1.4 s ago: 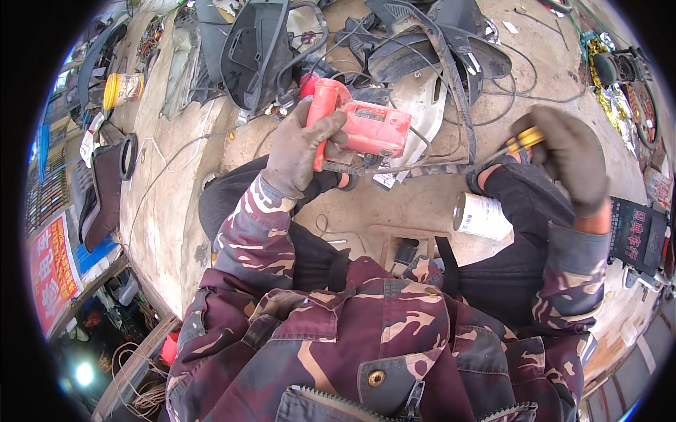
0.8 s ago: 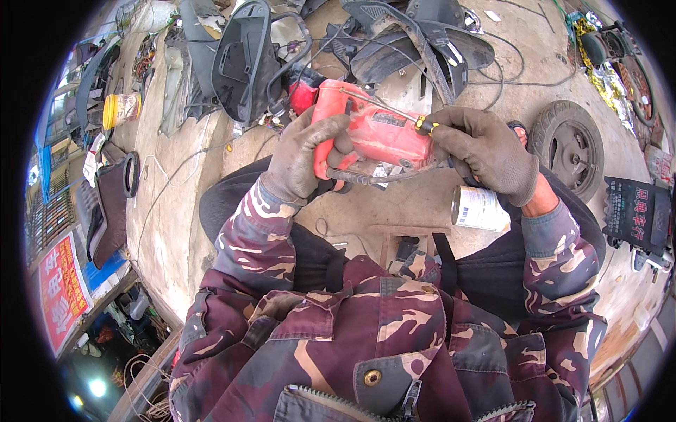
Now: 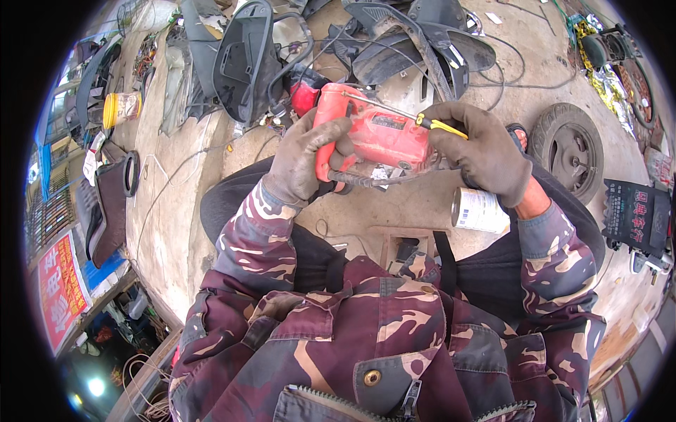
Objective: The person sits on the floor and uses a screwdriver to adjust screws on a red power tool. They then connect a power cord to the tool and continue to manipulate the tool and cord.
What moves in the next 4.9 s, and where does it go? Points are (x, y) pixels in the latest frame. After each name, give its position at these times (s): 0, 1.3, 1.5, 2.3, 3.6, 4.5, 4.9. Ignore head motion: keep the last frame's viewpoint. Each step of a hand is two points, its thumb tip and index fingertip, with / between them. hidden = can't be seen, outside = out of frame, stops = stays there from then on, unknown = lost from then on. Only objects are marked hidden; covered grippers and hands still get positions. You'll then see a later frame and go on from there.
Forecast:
red power saw: (370, 133) (374, 136) (373, 136) (371, 134) (368, 121) (375, 107) (374, 108)
yellow-handled screwdriver: (426, 122) (433, 121) (429, 128) (419, 120) (428, 131) (423, 109) (434, 81)
dark gray power cord: (396, 180) (404, 185) (405, 184) (403, 182) (420, 154) (408, 166) (405, 167)
left hand: (341, 121)/(347, 118) (353, 124)/(355, 121) (354, 123)/(353, 121) (356, 123)/(356, 119) (353, 119)/(350, 105) (373, 114)/(361, 82) (371, 112)/(356, 74)
right hand: (436, 132)/(430, 123) (433, 114)/(425, 118) (432, 126)/(425, 129) (428, 126)/(422, 123) (436, 130)/(432, 121) (431, 112)/(427, 84) (436, 100)/(437, 74)

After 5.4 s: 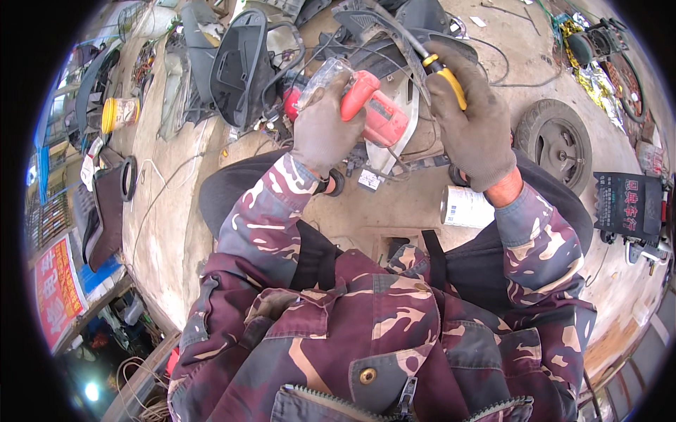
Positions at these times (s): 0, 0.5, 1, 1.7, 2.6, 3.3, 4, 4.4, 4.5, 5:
red power saw: (367, 107) (364, 112) (356, 119) (357, 119) (364, 126) (349, 126) (349, 132) (342, 119) stops
yellow-handled screwdriver: (433, 64) (422, 84) (414, 116) (413, 113) (408, 115) (400, 108) (378, 114) (381, 89) (381, 86) (401, 82)
dark gray power cord: (397, 159) (399, 162) (388, 167) (388, 168) (391, 173) (379, 164) (380, 167) (373, 147) stops
left hand: (359, 107)/(344, 74) (346, 104)/(343, 86) (332, 114)/(331, 110) (326, 116)/(332, 121) (328, 123)/(331, 130) (318, 121)/(323, 125) (317, 125)/(321, 131) (293, 115)/(303, 125) stops
right hand: (426, 94)/(427, 67) (429, 93)/(420, 92) (420, 122)/(421, 112) (418, 115)/(412, 108) (411, 120)/(405, 112) (398, 105)/(398, 101) (389, 117)/(390, 109) (386, 79)/(397, 73) (386, 81)/(408, 76) (391, 80)/(400, 71)

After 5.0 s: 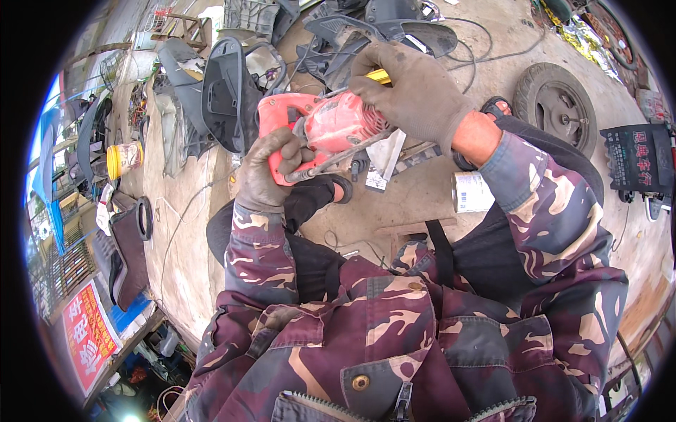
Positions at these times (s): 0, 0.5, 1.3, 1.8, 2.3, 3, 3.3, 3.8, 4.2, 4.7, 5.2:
left hand: (276, 133)/(282, 144) (279, 131)/(289, 139) (285, 131)/(303, 130) stops
right hand: (356, 79)/(365, 68) (367, 74)/(365, 54) (374, 71)/(373, 59) (378, 79)/(377, 61) (377, 77)/(376, 60) (379, 77)/(378, 67) stops

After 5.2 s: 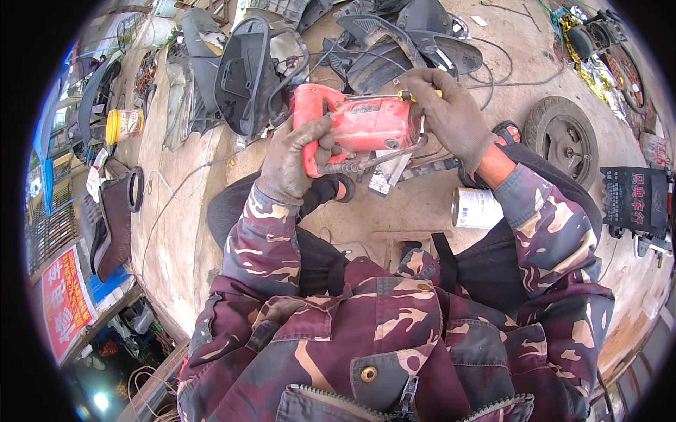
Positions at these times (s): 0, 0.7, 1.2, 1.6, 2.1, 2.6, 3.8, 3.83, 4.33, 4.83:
right hand: (416, 89)/(412, 80) (411, 88)/(408, 81) (412, 94)/(409, 88) (411, 94)/(409, 85) (413, 93)/(410, 83) (414, 93)/(409, 94) (407, 97)/(412, 92) (406, 97)/(411, 91) (406, 101)/(409, 88) (411, 106)/(408, 92)

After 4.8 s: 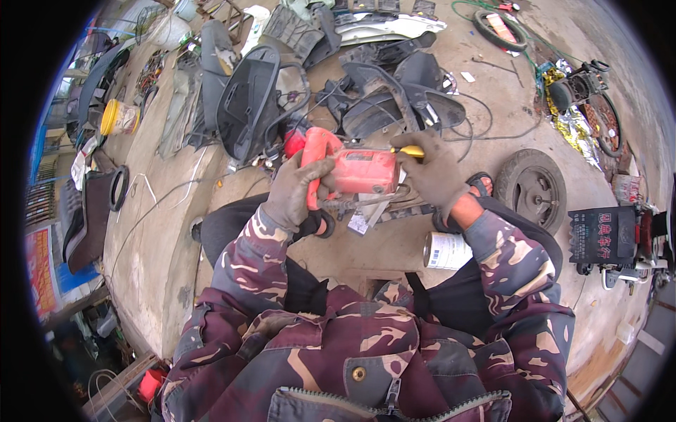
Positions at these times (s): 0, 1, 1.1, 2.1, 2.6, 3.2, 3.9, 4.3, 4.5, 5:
red power saw: (349, 169) (367, 169) (367, 170) (367, 163) (382, 180) (441, 170) (426, 178) (423, 178) (417, 176) (399, 178)
yellow-handled screwdriver: (399, 151) (410, 146) (415, 138) (394, 180) (426, 174) (489, 176) (475, 179) (469, 180) (464, 176) (446, 171)
dark gray power cord: (375, 200) (387, 216) (387, 217) hidden hidden (365, 169) (312, 156) (307, 158) (273, 136) (144, 144)
left hand: (329, 160)/(331, 159) (363, 178)/(360, 151) (363, 178)/(360, 151) (388, 171)/(375, 157) (421, 242)/(398, 193) (378, 203)/(375, 195) (310, 202)/(307, 194) (296, 194)/(295, 192) (259, 167)/(267, 162) (136, 134)/(141, 114)
right hand: (400, 156)/(399, 144) (404, 167)/(405, 154) (408, 162)/(408, 150) (388, 163)/(369, 166) (406, 183)/(393, 174) (482, 146)/(461, 156) (468, 154)/(449, 164) (463, 152)/(444, 162) (456, 149)/(437, 158) (430, 148)/(415, 154)

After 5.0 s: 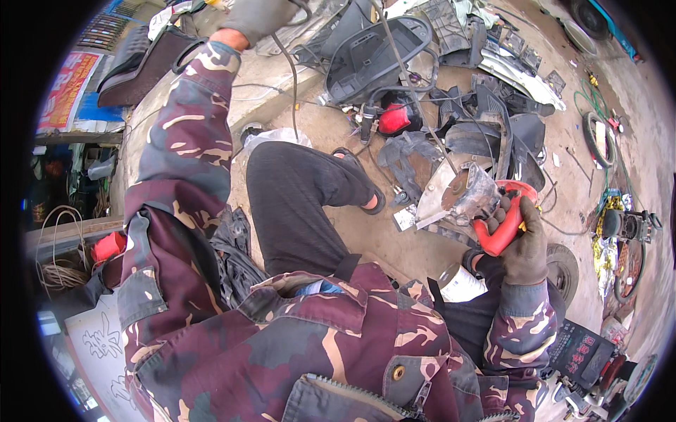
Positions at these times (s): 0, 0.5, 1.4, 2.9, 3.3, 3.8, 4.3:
red power saw: (488, 205) (488, 202) (494, 205) (465, 195) stops
yellow-handled screwdriver: (525, 224) (523, 218) (523, 219) (506, 211) (511, 211) (507, 204) (509, 187)
dark gray power cord: (296, 19) outside (401, 16) (362, 96) (305, 110) (254, 36) (306, 34)
left hand: (296, 5)/outside outside outside (318, 138)/(313, 145) (291, 115)/(295, 118) (194, 26)/(211, 20) (209, 16)/(220, 9)
right hand: (526, 199)/(509, 195) (525, 192)/(508, 188) (529, 192)/(513, 188) (502, 186)/(490, 184) (508, 186)/(495, 185) (504, 179)/(489, 176) (491, 175)/(479, 177)

